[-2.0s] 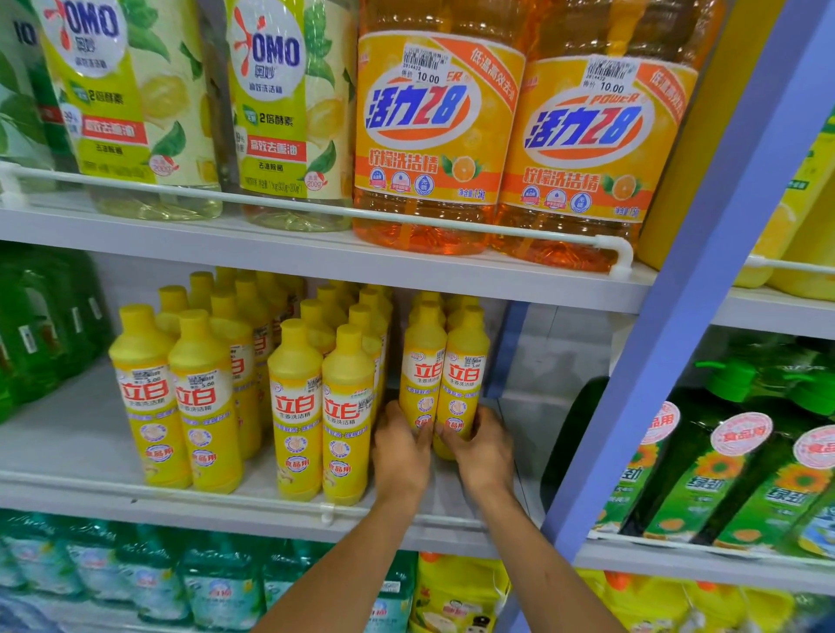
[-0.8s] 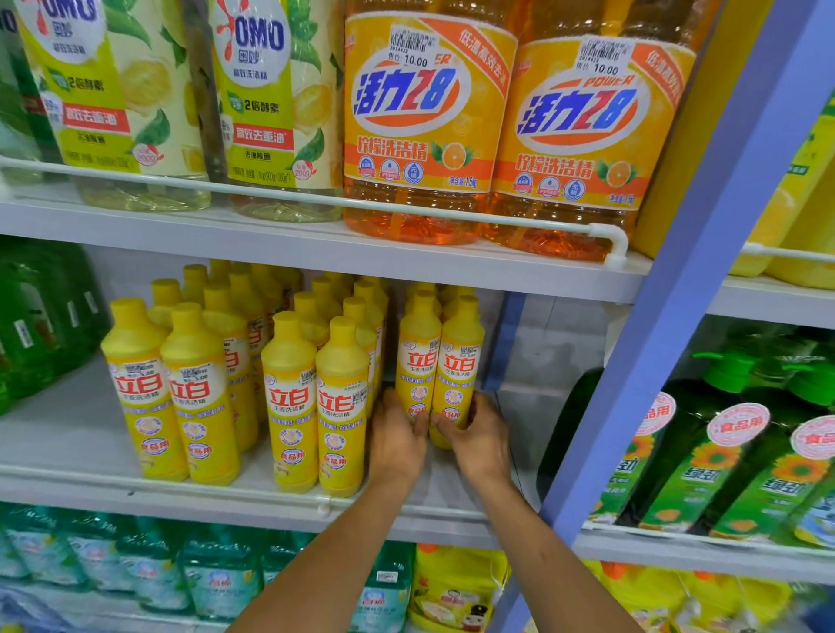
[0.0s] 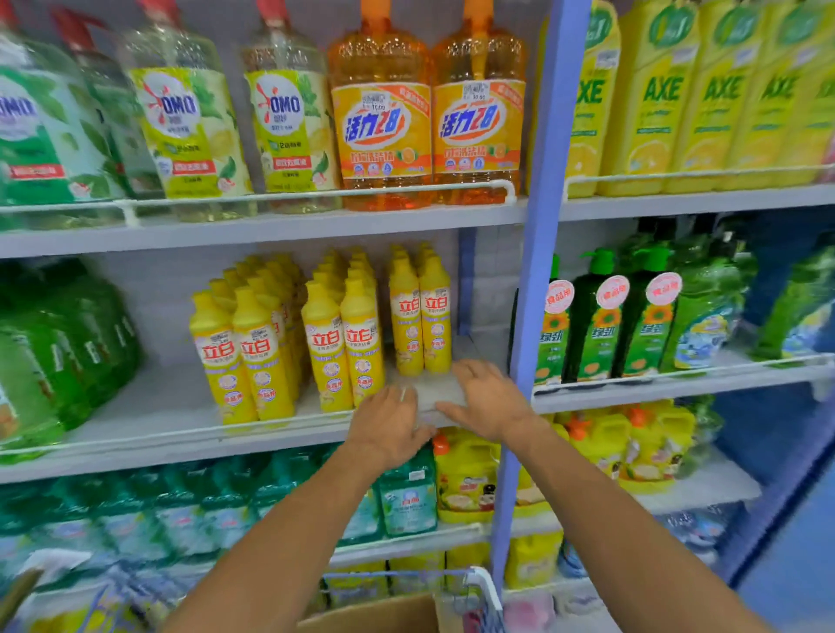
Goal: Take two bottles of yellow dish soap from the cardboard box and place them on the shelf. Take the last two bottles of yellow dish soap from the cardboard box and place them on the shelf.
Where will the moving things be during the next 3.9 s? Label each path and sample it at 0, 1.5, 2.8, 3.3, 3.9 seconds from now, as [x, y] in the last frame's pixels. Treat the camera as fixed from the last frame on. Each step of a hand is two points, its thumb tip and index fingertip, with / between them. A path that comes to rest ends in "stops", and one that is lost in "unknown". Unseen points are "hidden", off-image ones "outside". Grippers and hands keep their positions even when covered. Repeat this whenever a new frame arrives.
yellow dish soap bottle: hidden outside outside [240, 594] [351, 428]
yellow dish soap bottle: hidden outside outside [286, 576] [396, 413]
left hand: [432, 424]/[409, 396] outside outside [270, 546]/[258, 512] [374, 381]/[357, 356]
right hand: [440, 402]/[458, 366] outside outside [284, 544]/[312, 487] [396, 376]/[407, 337]

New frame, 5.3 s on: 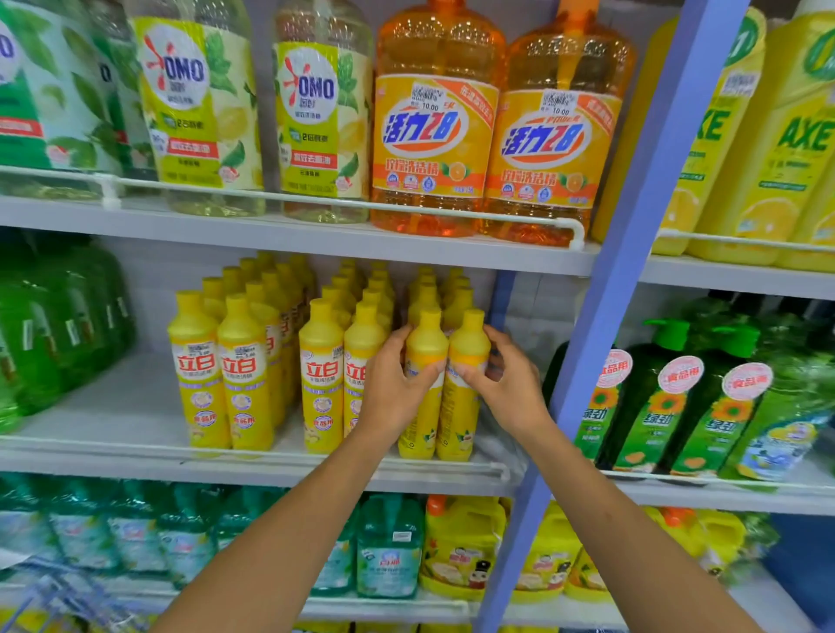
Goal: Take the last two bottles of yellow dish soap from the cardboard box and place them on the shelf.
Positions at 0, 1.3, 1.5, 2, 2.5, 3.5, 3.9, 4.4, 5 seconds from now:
yellow dish soap bottle: [423, 386] [431, 381] [429, 380] [430, 377] [430, 375] [426, 374] [424, 374] [427, 373] [421, 366]
left hand: [446, 360]/[422, 327] [447, 402]/[417, 387] [442, 405]/[424, 381] [446, 405]/[425, 382] [445, 407]/[420, 387] [439, 412]/[418, 390] [446, 413]/[412, 392] [446, 409]/[412, 391] [432, 402]/[409, 387]
right hand: [456, 368]/[476, 332] [450, 386]/[479, 358] [459, 389]/[474, 360] [462, 390]/[479, 363] [459, 395]/[478, 366] [458, 397]/[477, 372] [457, 398]/[476, 373] [458, 400]/[476, 376] [441, 408]/[464, 386]

